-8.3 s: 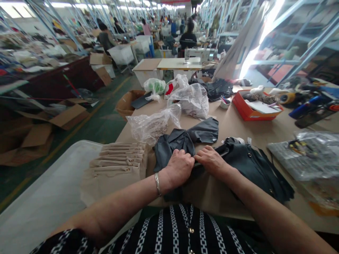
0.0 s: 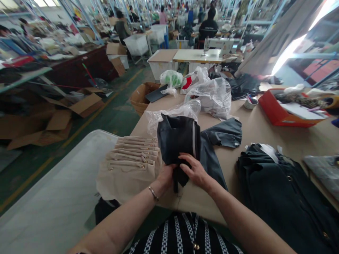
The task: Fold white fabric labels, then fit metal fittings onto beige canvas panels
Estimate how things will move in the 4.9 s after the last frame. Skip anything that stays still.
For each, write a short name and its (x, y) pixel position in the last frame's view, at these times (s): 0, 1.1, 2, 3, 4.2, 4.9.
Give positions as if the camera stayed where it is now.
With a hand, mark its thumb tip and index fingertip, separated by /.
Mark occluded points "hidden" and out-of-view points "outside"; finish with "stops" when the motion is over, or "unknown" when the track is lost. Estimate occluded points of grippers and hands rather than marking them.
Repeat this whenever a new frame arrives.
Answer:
dark leather bag panel: (179, 145) (195, 165) (187, 159) (189, 179) (278, 191) (278, 191)
dark leather bag panel: (213, 164) (213, 164) (213, 164) hidden (206, 163) (225, 161)
left hand: (180, 162)/(180, 159) (193, 151)/(191, 156) (201, 175)/(201, 171) (178, 148)/(182, 146) (197, 161)/(195, 162) (204, 155)/(205, 153)
right hand: (182, 165)/(179, 159) (215, 140)/(215, 134) (199, 163)/(194, 165) (197, 188)/(198, 186) (247, 162)/(239, 161) (224, 149)/(223, 151)

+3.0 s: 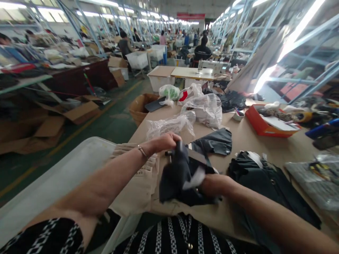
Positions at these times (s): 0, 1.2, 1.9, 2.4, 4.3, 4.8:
dark leather bag panel: (185, 176) (252, 179) stops
dark leather bag panel: hidden (201, 168) (218, 164) (195, 174) (201, 169) (222, 160)
left hand: (176, 150)/(180, 149) (192, 165)/(191, 167) (199, 157)/(200, 155) (200, 166)/(198, 166) (189, 143)/(192, 145) unknown
right hand: (192, 186)/(193, 185) (235, 164)/(229, 164) (215, 152)/(215, 155) (195, 172)/(196, 176) (207, 172)/(214, 172) (242, 153)/(241, 158)

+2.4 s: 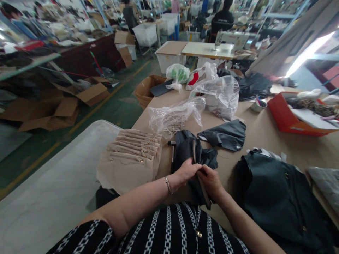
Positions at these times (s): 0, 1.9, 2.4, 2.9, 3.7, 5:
dark leather bag panel: (197, 169) (204, 166) (229, 158) (285, 192) stops
dark leather bag panel: (179, 147) (179, 147) (179, 147) (196, 156) (202, 149) (220, 160)
left hand: (203, 164)/(200, 163) (193, 139)/(196, 142) unknown
right hand: (197, 170)/(197, 174) (210, 174)/(220, 175) (261, 160)/(257, 164) (218, 161)/(217, 161) (211, 141)/(206, 137) unknown

